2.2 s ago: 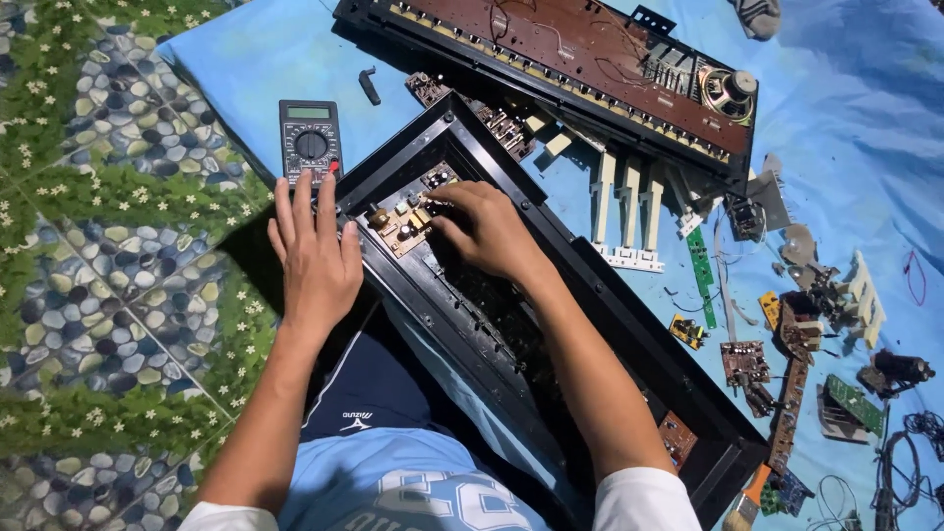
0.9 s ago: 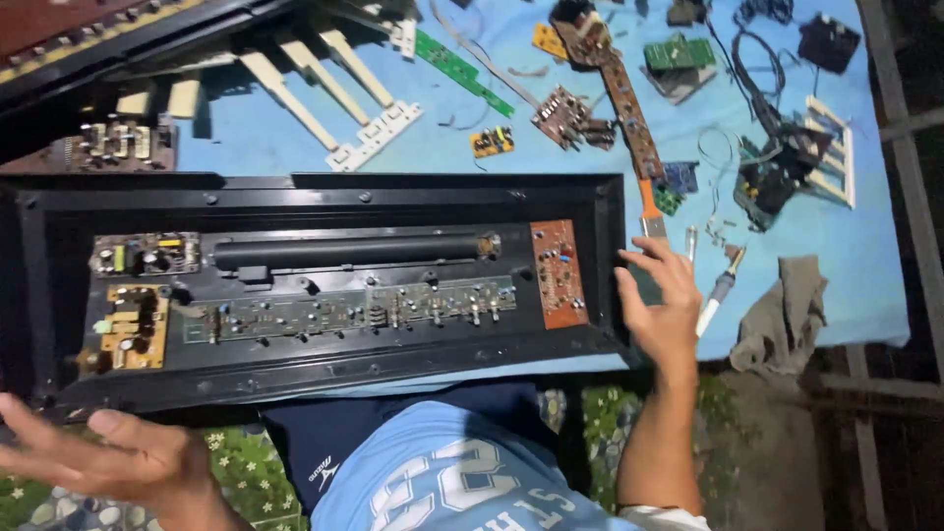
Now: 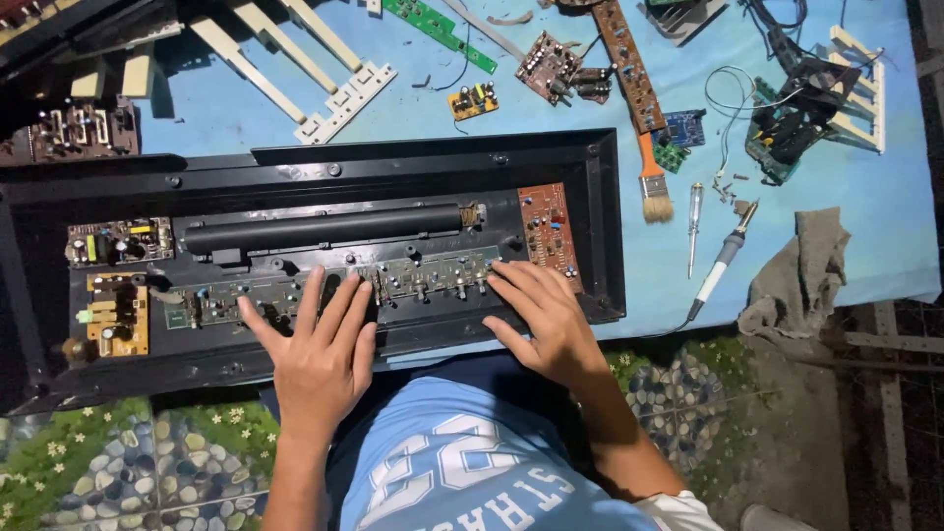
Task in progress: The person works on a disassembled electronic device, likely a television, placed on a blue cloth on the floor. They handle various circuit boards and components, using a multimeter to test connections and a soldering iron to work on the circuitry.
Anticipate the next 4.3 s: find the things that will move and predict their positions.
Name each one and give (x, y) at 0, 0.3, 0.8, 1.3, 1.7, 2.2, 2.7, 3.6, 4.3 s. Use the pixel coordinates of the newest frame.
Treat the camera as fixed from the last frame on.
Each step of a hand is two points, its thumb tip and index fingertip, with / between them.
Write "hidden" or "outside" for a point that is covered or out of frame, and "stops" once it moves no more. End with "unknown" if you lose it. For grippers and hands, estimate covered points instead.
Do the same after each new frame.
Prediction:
black plastic casing with circuit boards: (302, 265) (302, 265) (302, 265) (302, 265) (317, 254) (319, 250) (337, 250) stops
left hand: (377, 322)/(371, 287) (375, 320)/(379, 289) (381, 322)/(380, 293) (369, 324)/(375, 298) (343, 332)/(353, 311) (323, 334)/(343, 323) (281, 329)/(303, 324) (282, 316)/(310, 317) (269, 316)/(296, 316)
right hand: (486, 322)/(489, 281) (484, 319)/(485, 287) (487, 317)/(489, 289) (573, 265)/(577, 242) (615, 253)/(606, 231) (622, 245)/(627, 222) (644, 243)/(642, 225) (646, 119)/(666, 99) (603, 82)/(619, 50)

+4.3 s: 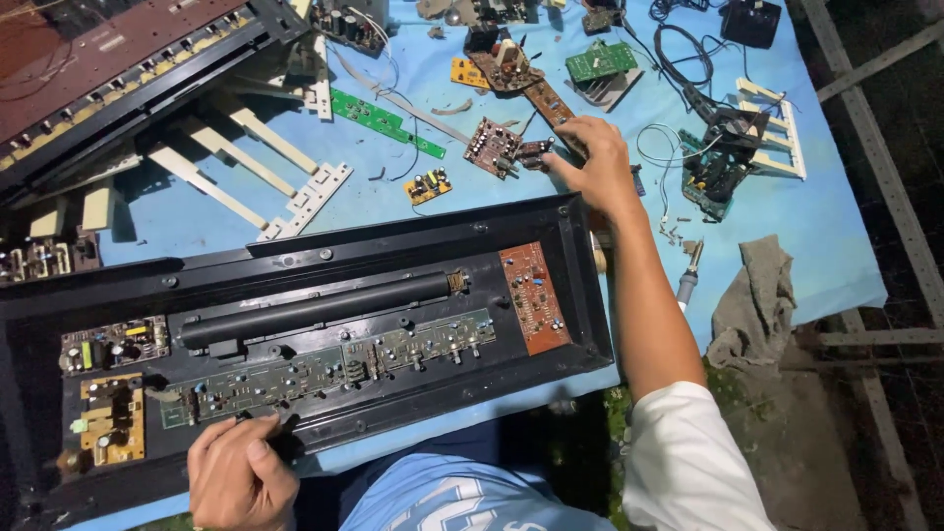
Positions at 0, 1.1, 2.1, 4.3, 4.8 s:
small dark circuit board with knobs: (534, 152) (578, 153) stops
left hand: (250, 436)/(278, 427) (247, 443)/(278, 429) (241, 455)/(268, 441) unknown
right hand: (546, 157)/(556, 129) (605, 144)/(607, 120) (373, 135)/(358, 106) outside outside

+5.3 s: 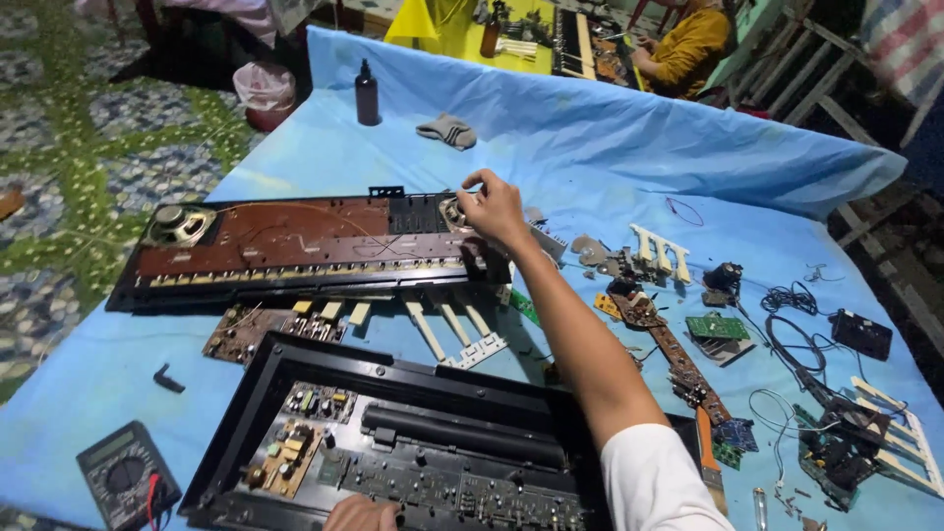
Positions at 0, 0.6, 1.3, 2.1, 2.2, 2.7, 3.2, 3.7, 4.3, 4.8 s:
thin black wire: (354, 248) (370, 252) (379, 243) (276, 235) (276, 235) (266, 236) (267, 233) (281, 215) (372, 242) (581, 394)
thin yellow wire: (302, 211) (302, 211) (302, 211) (322, 208) (304, 214) (331, 232) stops
left hand: (394, 505)/(406, 513) (393, 517)/(405, 521) (399, 511)/(409, 511) (386, 514)/(405, 521) (386, 513)/(404, 519) (213, 407)/(216, 385) (244, 256)/(202, 258) (254, 232)/(253, 245) (334, 292)/(352, 303) (515, 412)/(525, 409)
right hand: (461, 193)/(465, 191) (412, 228)/(415, 224) (411, 187)/(410, 196) (328, 204)/(336, 187) (311, 222)/(317, 220) (308, 254)/(303, 258) (288, 255)/(311, 241) (302, 230)/(307, 232) (411, 217)/(405, 226) (679, 368)/(679, 373)

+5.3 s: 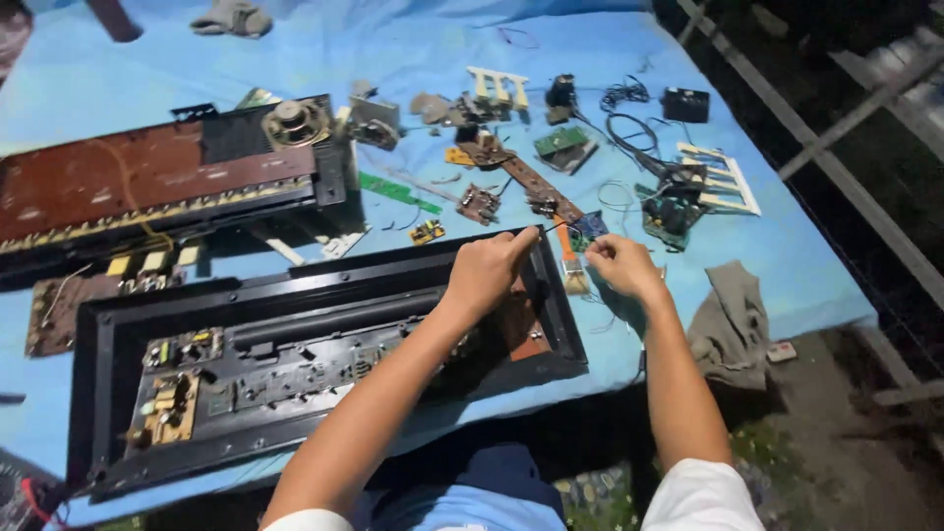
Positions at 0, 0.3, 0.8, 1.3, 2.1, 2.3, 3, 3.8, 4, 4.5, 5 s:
thin black wire: (568, 226) (603, 270) (608, 286) (593, 295) (599, 221) (545, 283) (501, 269) (526, 262) (496, 281) (458, 319) (457, 364)
left hand: (520, 248)/(533, 236) (553, 251)/(570, 245) (581, 314)/(599, 270) (516, 352)/(515, 348) (396, 359)/(388, 326) (409, 340)/(399, 300) (469, 243)/(480, 255) (466, 268)/(466, 251) (472, 283)/(466, 255) (422, 323)/(428, 337) (406, 368)/(403, 377)
right hand: (586, 258)/(592, 254) (629, 257)/(634, 239) (619, 283)/(619, 264) (579, 292)/(581, 278) (602, 255)/(605, 246) (552, 275)/(552, 267) (527, 294)/(526, 297) (598, 254)/(597, 250) (531, 281)/(528, 272) (504, 323)/(500, 321) (516, 365)/(510, 358)

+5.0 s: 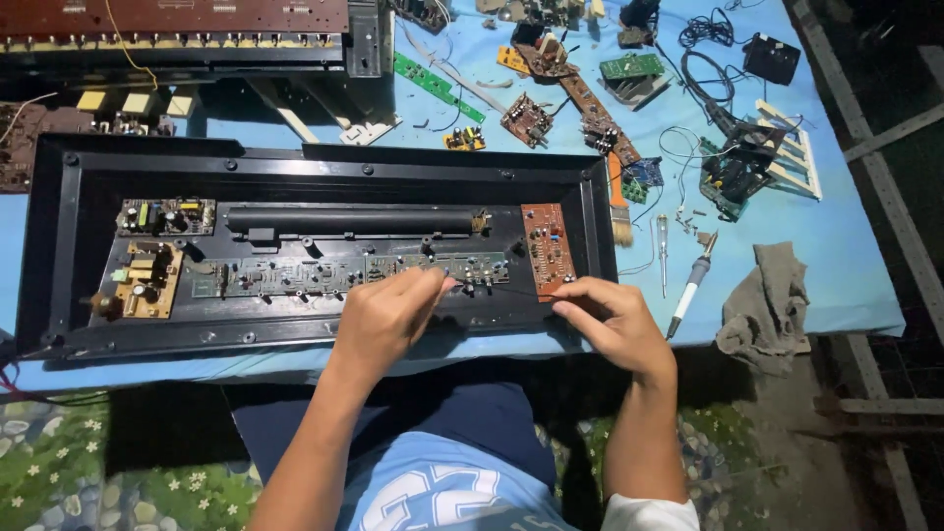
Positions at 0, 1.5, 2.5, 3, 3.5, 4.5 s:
thin black wire: (504, 291) (530, 249) (556, 336) (505, 353) (521, 372) (523, 272)
left hand: (442, 284)/(436, 294) (456, 257)/(450, 277) (430, 355)/(436, 334) (476, 393)/(472, 411) (486, 405)/(478, 386) (482, 287)/(461, 307)
right hand: (559, 305)/(554, 297) (601, 247)/(602, 239) (586, 297)/(587, 290) (536, 322)/(535, 313) (545, 340)/(546, 328) (555, 305)/(563, 289)

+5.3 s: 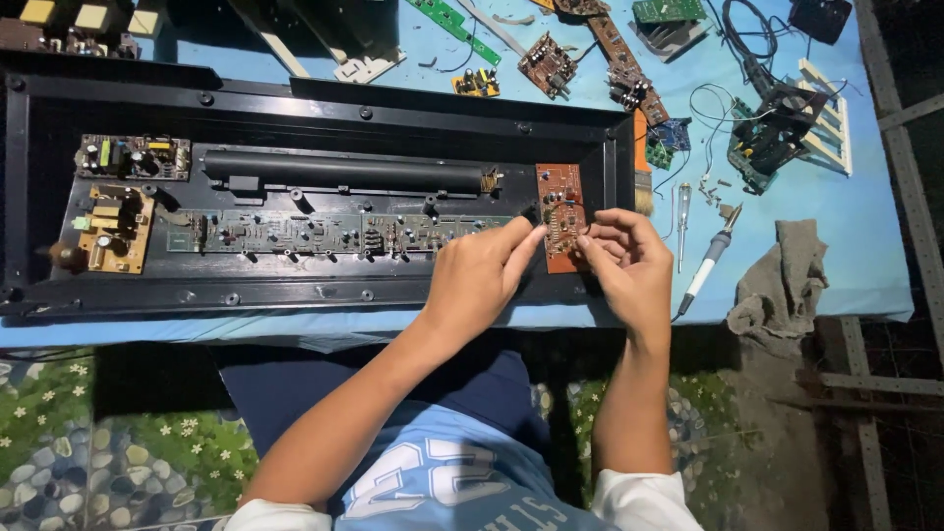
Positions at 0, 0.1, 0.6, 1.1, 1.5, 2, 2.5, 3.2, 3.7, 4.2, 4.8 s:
thin black wire: (561, 236) (562, 237) (541, 248) (570, 231) (574, 309) (562, 320) (565, 316) stops
left hand: (540, 238)/(517, 257) (540, 245)/(518, 264) (516, 233)/(498, 260) (555, 236)/(532, 239) (545, 296)/(526, 303) stops
right hand: (587, 240)/(603, 212) (589, 242)/(606, 214) (592, 250)/(604, 221) (591, 219)/(595, 215) (596, 265)/(598, 262) (575, 262)/(577, 261) (579, 256)/(582, 255) (576, 251)/(577, 251) (588, 245)/(590, 246) (597, 263)/(599, 262) (570, 256)/(571, 256)

